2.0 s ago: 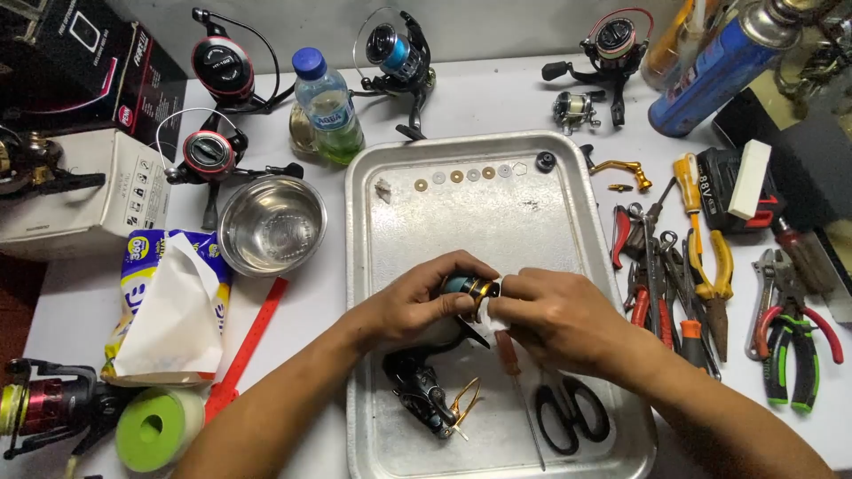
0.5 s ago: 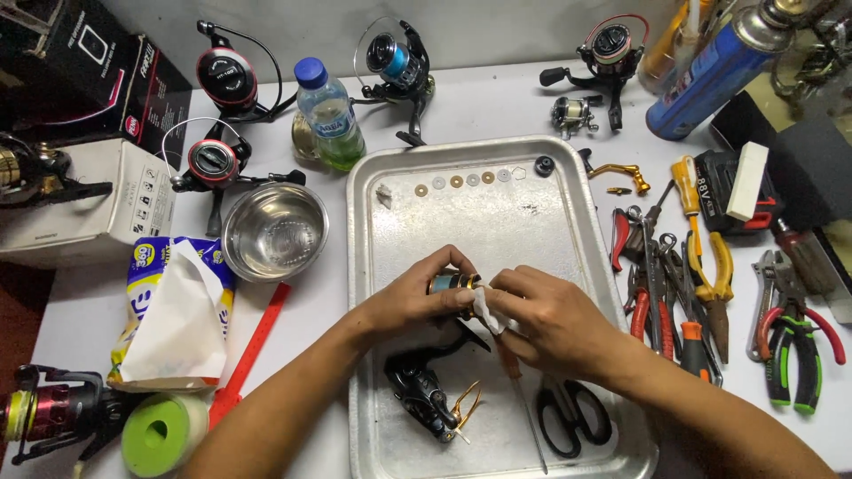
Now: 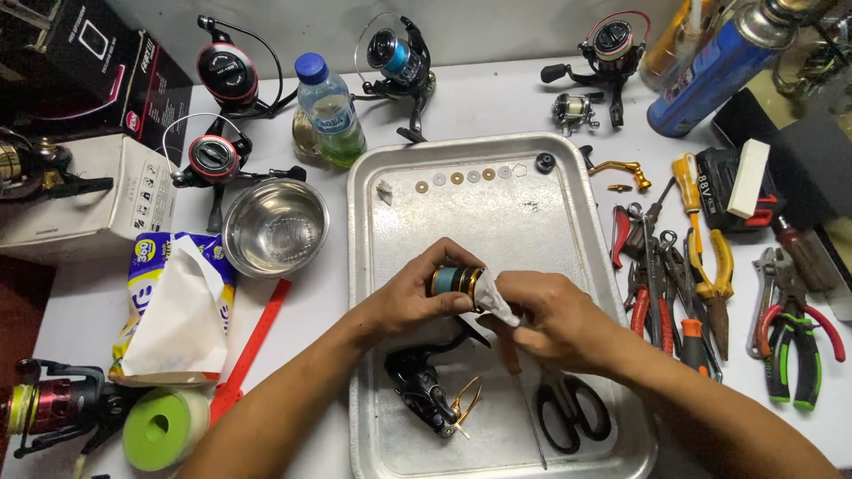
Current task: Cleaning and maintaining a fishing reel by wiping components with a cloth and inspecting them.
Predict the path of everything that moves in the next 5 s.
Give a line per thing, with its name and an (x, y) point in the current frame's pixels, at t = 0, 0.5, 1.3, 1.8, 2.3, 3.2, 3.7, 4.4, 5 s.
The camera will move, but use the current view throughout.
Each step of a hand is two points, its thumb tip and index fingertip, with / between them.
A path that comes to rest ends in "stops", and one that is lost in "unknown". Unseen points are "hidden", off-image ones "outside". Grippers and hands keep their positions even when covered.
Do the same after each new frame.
black and gold reel spool with blue line: (457, 283) (460, 281) (460, 297) (455, 294) (452, 297) (467, 282) (469, 297) (474, 273) (463, 278)
crumpled white tissue: (494, 299) (514, 282) (492, 298) (477, 292) (474, 293) (523, 276) (508, 300) (525, 278) (496, 279)
left hand: (471, 301)/(479, 265) (445, 273)/(478, 259) (448, 277)/(483, 280) (451, 276)/(481, 276) (453, 276)/(482, 280) (456, 269)/(485, 268) (489, 314)/(492, 284) (470, 302)/(475, 238) (480, 304)/(483, 254)
right hand: (510, 324)/(505, 320) (508, 288)/(497, 278) (502, 294)/(491, 286) (488, 308)/(467, 281) (486, 321)/(464, 291) (533, 271)/(540, 263) (493, 290)/(498, 290) (533, 271)/(547, 245) (502, 300)/(479, 284)

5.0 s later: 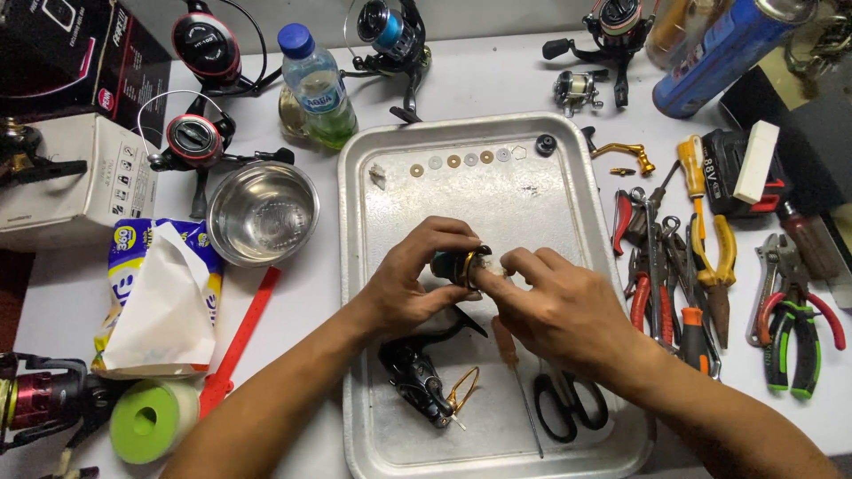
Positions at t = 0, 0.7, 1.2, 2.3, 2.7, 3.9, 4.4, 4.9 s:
crumpled white tissue: (494, 267) (501, 299) (480, 292) (484, 289) (490, 301) (492, 299) (491, 283) (488, 293)
right hand: (500, 289)/(476, 272) (498, 304)/(483, 294) (505, 295)/(492, 285) (492, 307)/(477, 289) (488, 320)/(472, 305) (488, 310)/(480, 297) (501, 294)/(481, 264) (495, 315)/(487, 301)

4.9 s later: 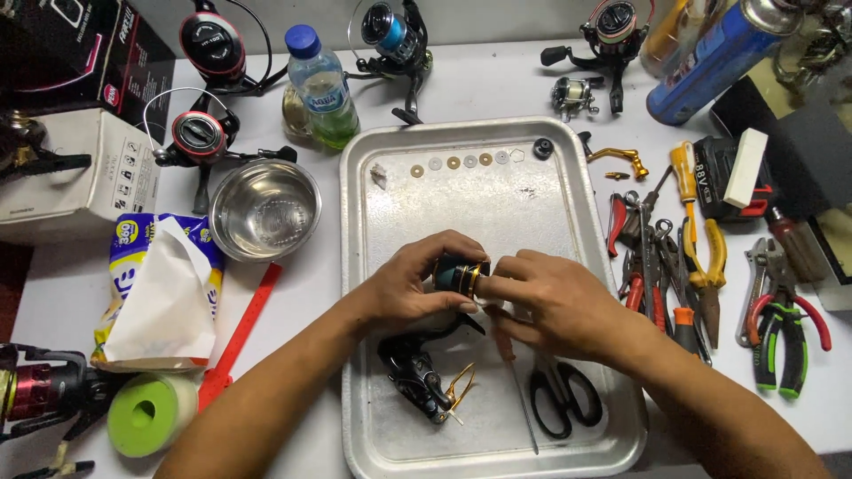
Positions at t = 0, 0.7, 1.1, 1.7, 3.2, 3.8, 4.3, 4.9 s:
black and gold reel spool with blue line: (461, 278) (460, 276) (464, 277) (461, 280) (474, 314) (469, 336) stops
crumpled white tissue: (487, 292) (483, 305) (495, 272) (487, 304) (519, 295) (527, 281) (513, 295) (511, 291)
left hand: (473, 308)/(483, 256) (472, 304)/(482, 257) (474, 304)/(485, 259) (474, 304)/(485, 258) (459, 303)/(494, 287) (465, 332)/(484, 317) (465, 331)/(478, 323) (455, 340)/(487, 324)
right hand: (493, 313)/(485, 300) (493, 324)/(488, 311) (495, 309)/(496, 304) (485, 316)/(492, 311) (503, 308)/(498, 299) (520, 288)/(522, 277) (520, 306)/(521, 291) (518, 305)/(518, 287)

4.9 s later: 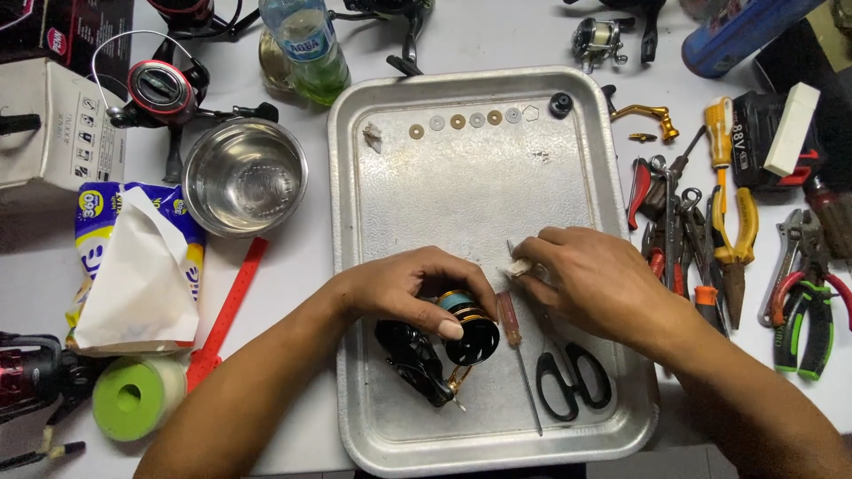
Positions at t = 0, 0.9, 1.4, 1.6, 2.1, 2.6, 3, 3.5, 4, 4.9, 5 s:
black and gold reel spool with blue line: (467, 329) (484, 308) (483, 307) (482, 312) (482, 300) (471, 280) (466, 264) (448, 279) (442, 275) (469, 262) (464, 259)
crumpled white tissue: (519, 269) (524, 291) (530, 292) (535, 270) (538, 260) (508, 276) (516, 252) (484, 286) (480, 287) (503, 273) (496, 274)
left hand: (459, 332)/(494, 312) (467, 331)/(498, 285) (461, 332)/(499, 286) (460, 335)/(498, 293) (464, 292)/(501, 283) (487, 303)/(501, 271) (469, 235)/(496, 251) (470, 239)/(476, 280) (473, 232)/(474, 288) (495, 290)/(502, 230) (488, 284)/(495, 227)
right hand: (527, 284)/(527, 264) (522, 306)/(520, 294) (532, 312)/(516, 286) (540, 285)/(518, 259) (559, 257)/(551, 244) (500, 273)/(512, 261) (516, 246)/(513, 235) (489, 282)/(472, 272) (499, 284)/(465, 262) (492, 278)/(475, 272) (500, 277)/(479, 276)

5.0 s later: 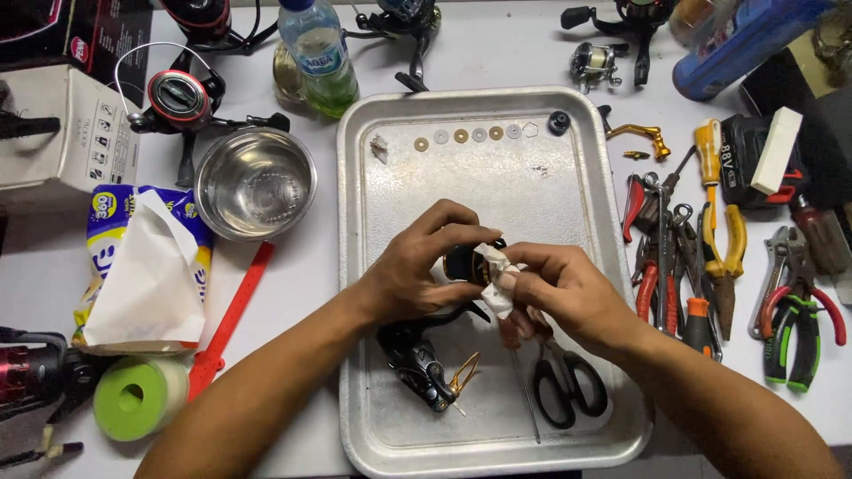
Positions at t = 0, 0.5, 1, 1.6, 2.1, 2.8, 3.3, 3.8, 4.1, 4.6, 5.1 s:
crumpled white tissue: (499, 279) (520, 250) (497, 267) (527, 244) (500, 269) (490, 282) (494, 288) (495, 272) (507, 281) (509, 275) (514, 265)
left hand: (491, 289)/(499, 234) (490, 293)/(498, 231) (480, 292)/(499, 243) (480, 284)/(495, 228) (491, 287)/(496, 237) (475, 289)/(494, 243) (481, 284)/(494, 239) (464, 269)/(483, 235) (486, 300)/(492, 258) (492, 300)/(496, 257) (499, 299)/(498, 256)
right hand: (503, 282)/(483, 281) (535, 257)/(509, 240) (511, 278)/(490, 263) (541, 250)/(520, 228) (507, 270)/(491, 265) (497, 267)/(483, 266) (515, 284)/(493, 274) (515, 275)/(504, 262) (500, 266)/(506, 249) (508, 257)/(504, 248) (495, 267)/(515, 235)

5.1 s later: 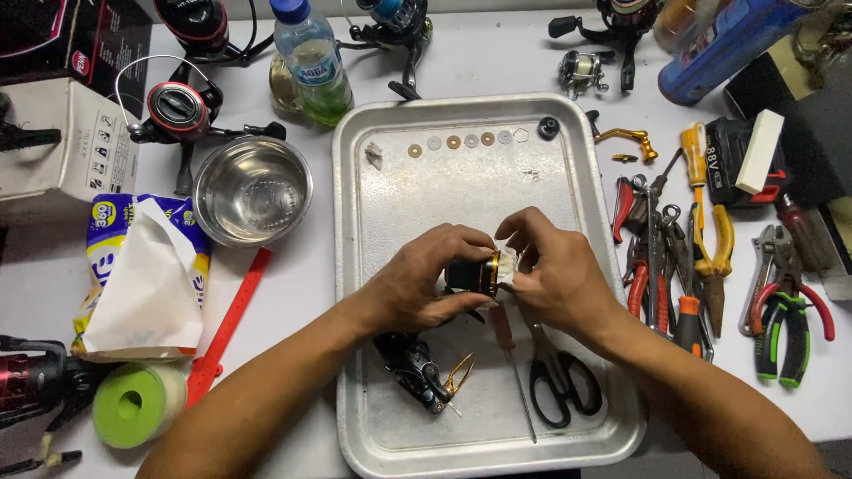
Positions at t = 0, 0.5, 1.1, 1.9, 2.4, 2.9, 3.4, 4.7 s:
black and gold reel spool with blue line: (474, 274) (478, 283) (471, 298) (484, 273) (476, 258) (477, 254) (476, 253) (455, 236)
crumpled white tissue: (506, 266) (512, 276) (495, 310) (517, 266) (522, 254) (505, 275) (511, 272) (529, 239)
left hand: (491, 299)/(489, 257) (495, 306)/(498, 267) (490, 279)/(487, 290) (491, 295)/(503, 262) (482, 286)/(488, 227) (484, 284)/(481, 228) (482, 287)/(481, 228) (449, 252)/(459, 211)
right hand: (488, 269)/(507, 238) (489, 275)/(503, 261) (497, 286)/(497, 281) (494, 274)/(505, 237) (528, 256)/(515, 238) (500, 280)/(483, 256) (504, 273)/(483, 249) (533, 221)/(526, 214)

